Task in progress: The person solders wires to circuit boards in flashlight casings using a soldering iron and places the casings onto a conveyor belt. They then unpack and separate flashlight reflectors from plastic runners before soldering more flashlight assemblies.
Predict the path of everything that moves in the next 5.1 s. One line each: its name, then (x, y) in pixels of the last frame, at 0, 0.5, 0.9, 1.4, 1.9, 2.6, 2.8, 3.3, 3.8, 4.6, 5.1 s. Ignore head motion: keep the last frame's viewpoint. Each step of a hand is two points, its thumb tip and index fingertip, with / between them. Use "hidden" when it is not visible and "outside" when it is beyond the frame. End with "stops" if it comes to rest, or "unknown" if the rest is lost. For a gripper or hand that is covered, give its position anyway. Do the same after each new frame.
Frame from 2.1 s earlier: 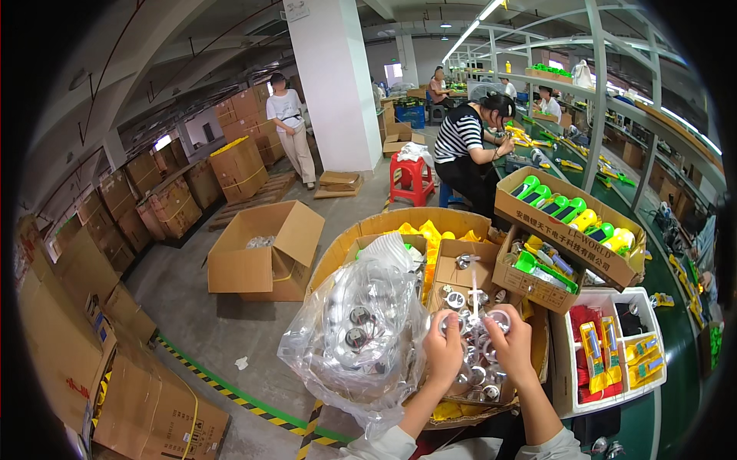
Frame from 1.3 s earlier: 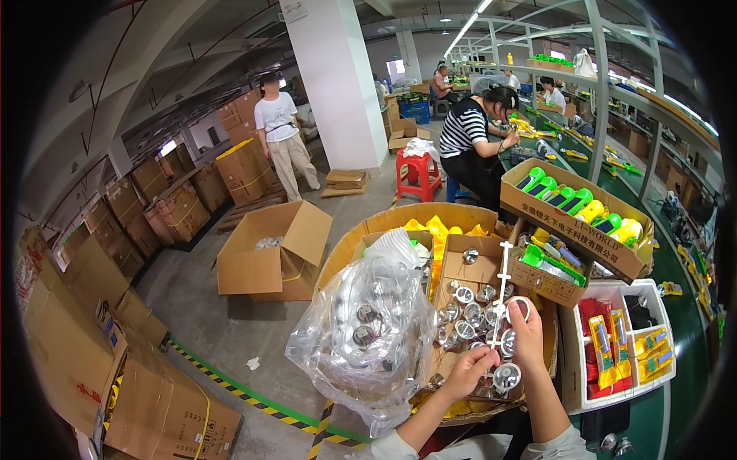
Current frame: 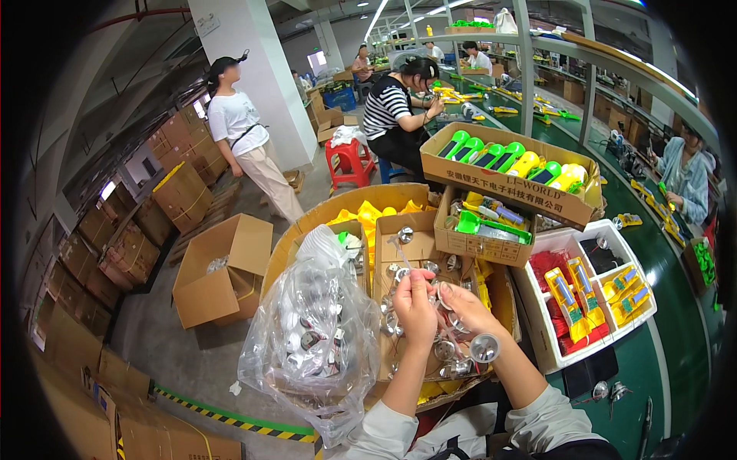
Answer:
white plastic runner with reflectors: (438, 299) (361, 281) (351, 272) (328, 281) hidden hidden hidden hidden hidden hidden hidden
clear plastic bag of reflectors: (311, 328) (311, 328) (311, 328) (311, 328) (311, 328) (349, 318) (320, 331) (321, 327) (358, 292) (316, 359) (322, 331)
left hand: (414, 272)/(432, 278) (351, 275)/(371, 276) (352, 272)/(373, 272) (330, 280)/(352, 277) (357, 272)/(380, 271) (306, 404)/(299, 391) (286, 347)/(284, 333) (263, 269)/(262, 249) (375, 397)/(362, 374) (336, 357)/(280, 313) (315, 353)/(297, 338)
right hand: (443, 286)/(433, 298) (460, 262)/(460, 252) (427, 334)/(428, 329) (434, 342)/(451, 283) (445, 352)/(456, 303) (356, 241)/(352, 230) (367, 241)/(365, 236) (347, 340)/(316, 316) (402, 256)/(381, 236) (342, 342)/(315, 298) (347, 385)/(333, 320)

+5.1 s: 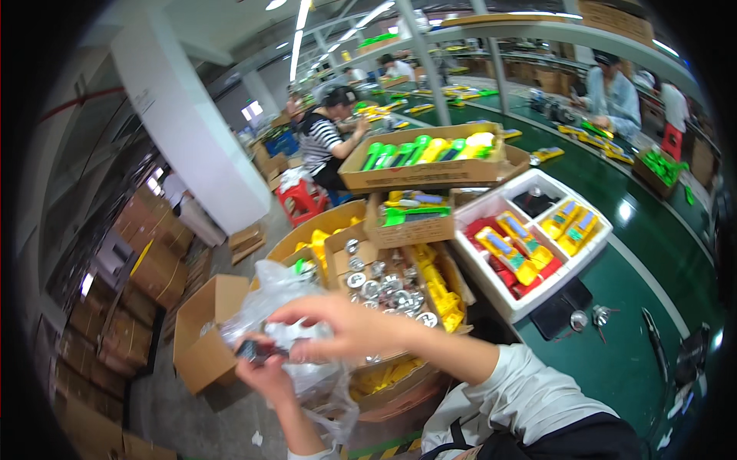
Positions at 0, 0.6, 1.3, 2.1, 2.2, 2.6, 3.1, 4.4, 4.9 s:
white plastic runner with reflectors: (263, 351) (326, 349) (410, 339) (396, 307) (414, 296) (409, 286) (395, 304) (404, 292) (406, 261)
left hand: (276, 351)/(262, 345) (342, 345)/(321, 305) (341, 302)/(346, 302) (331, 279)/(336, 283) (334, 277)/(338, 287) (385, 304)/(401, 296) (374, 319)/(384, 318) (380, 308)/(390, 309) (352, 286)/(373, 289)
right hand: (290, 356)/(270, 311) (369, 431)/(370, 378) (447, 276)/(456, 272) (417, 301)/(424, 294) (430, 289)/(435, 285) (425, 281)/(427, 284) (408, 307)/(419, 294) (391, 282)/(394, 278) (396, 251)/(400, 249)

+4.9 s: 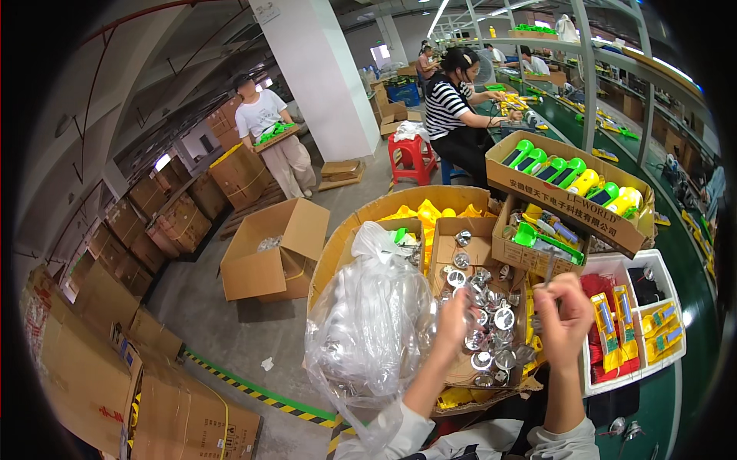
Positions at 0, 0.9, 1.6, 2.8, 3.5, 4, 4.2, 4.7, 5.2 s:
white plastic runner with reflectors: (541, 308) (586, 286) hidden hidden hidden hidden hidden hidden hidden
yellow flashlight casing with battery and circuit board: (664, 343) (664, 343) (664, 343) (664, 343) (664, 343) (659, 333) (661, 333) outside outside
left hand: (459, 289)/(477, 300) (446, 312)/(451, 312) (443, 383)/(446, 362) (501, 302)/(493, 287) (467, 276)/(459, 258) (653, 337)/(649, 321) (657, 335)/(653, 319) outside unknown
right hand: (537, 293)/(542, 292) (601, 264)/(597, 267) (580, 342)/(582, 329) outside outside outside outside unknown

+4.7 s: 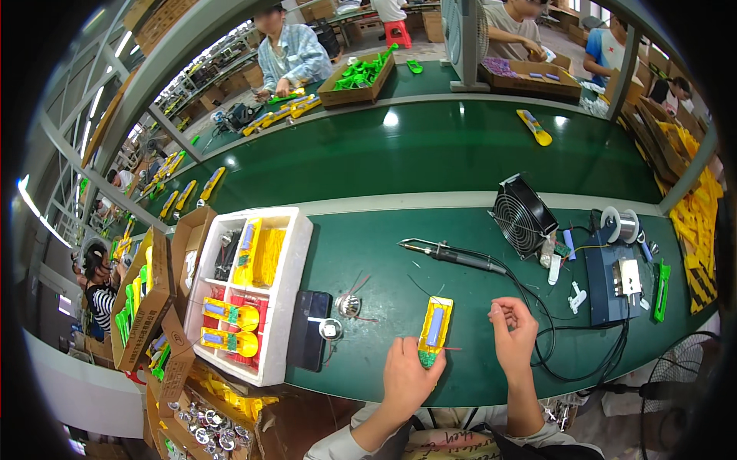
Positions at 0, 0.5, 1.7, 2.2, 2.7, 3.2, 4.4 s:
yellow flashlight casing with battery and circuit board: (433, 336) (434, 342) (400, 313) stops
soldering iron: (458, 256) (467, 261) (555, 301) (546, 301) (541, 301) (537, 311) (466, 360)
silver reflector with red wire: (349, 306) (349, 306) (349, 306) (349, 306) (349, 306) (360, 284) (362, 294)
left hand: (441, 352)/(419, 344) (450, 260)/(456, 253) (406, 344)/(393, 317) (400, 362)/(380, 332) (356, 289)/(352, 287) (314, 266)/(316, 265) (395, 355)/(390, 351)
right hand: (496, 306)/(496, 304) (498, 323)/(497, 319) (560, 298)/(562, 293) (549, 299)/(553, 288) (545, 299)/(547, 290) (541, 309)/(544, 301) (461, 362)/(480, 355)

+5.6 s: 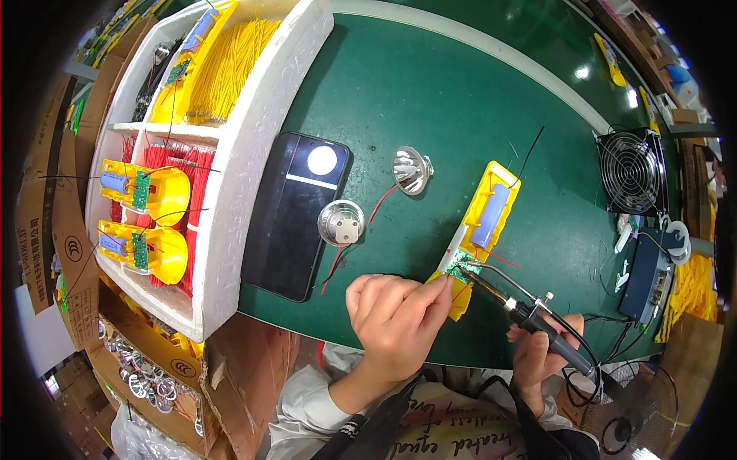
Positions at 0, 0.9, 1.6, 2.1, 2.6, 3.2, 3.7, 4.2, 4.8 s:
soldering iron: (533, 322) (599, 314) (543, 328) (530, 322) (529, 322) (570, 327) (594, 307) (598, 311) (535, 328)
short black wire: (454, 270) (444, 273) (447, 274) (448, 272) (446, 272) (444, 272) (440, 277) (439, 300) (447, 279)
right hand: (536, 334)/(549, 320) (606, 320)/(608, 314) (553, 344)/(566, 328) (533, 332)/(550, 321) (535, 333)/(551, 321) (583, 341)/(586, 329) (598, 306)/(603, 308) (604, 316)/(607, 313) (538, 338)/(556, 325)

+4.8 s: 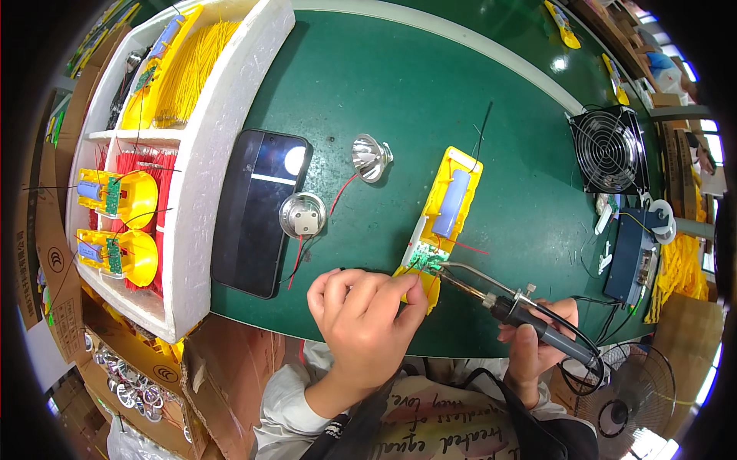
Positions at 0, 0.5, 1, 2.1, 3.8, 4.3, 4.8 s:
soldering iron: (515, 314) (519, 312) (522, 308) (517, 319) (519, 309) (544, 311) (557, 311)
right hand: (519, 324)/(537, 310) (526, 319)/(541, 306) (535, 312)/(544, 304) (520, 331)/(544, 313) (523, 315)/(544, 307) (554, 322)/(567, 306) (568, 319)/(575, 310)

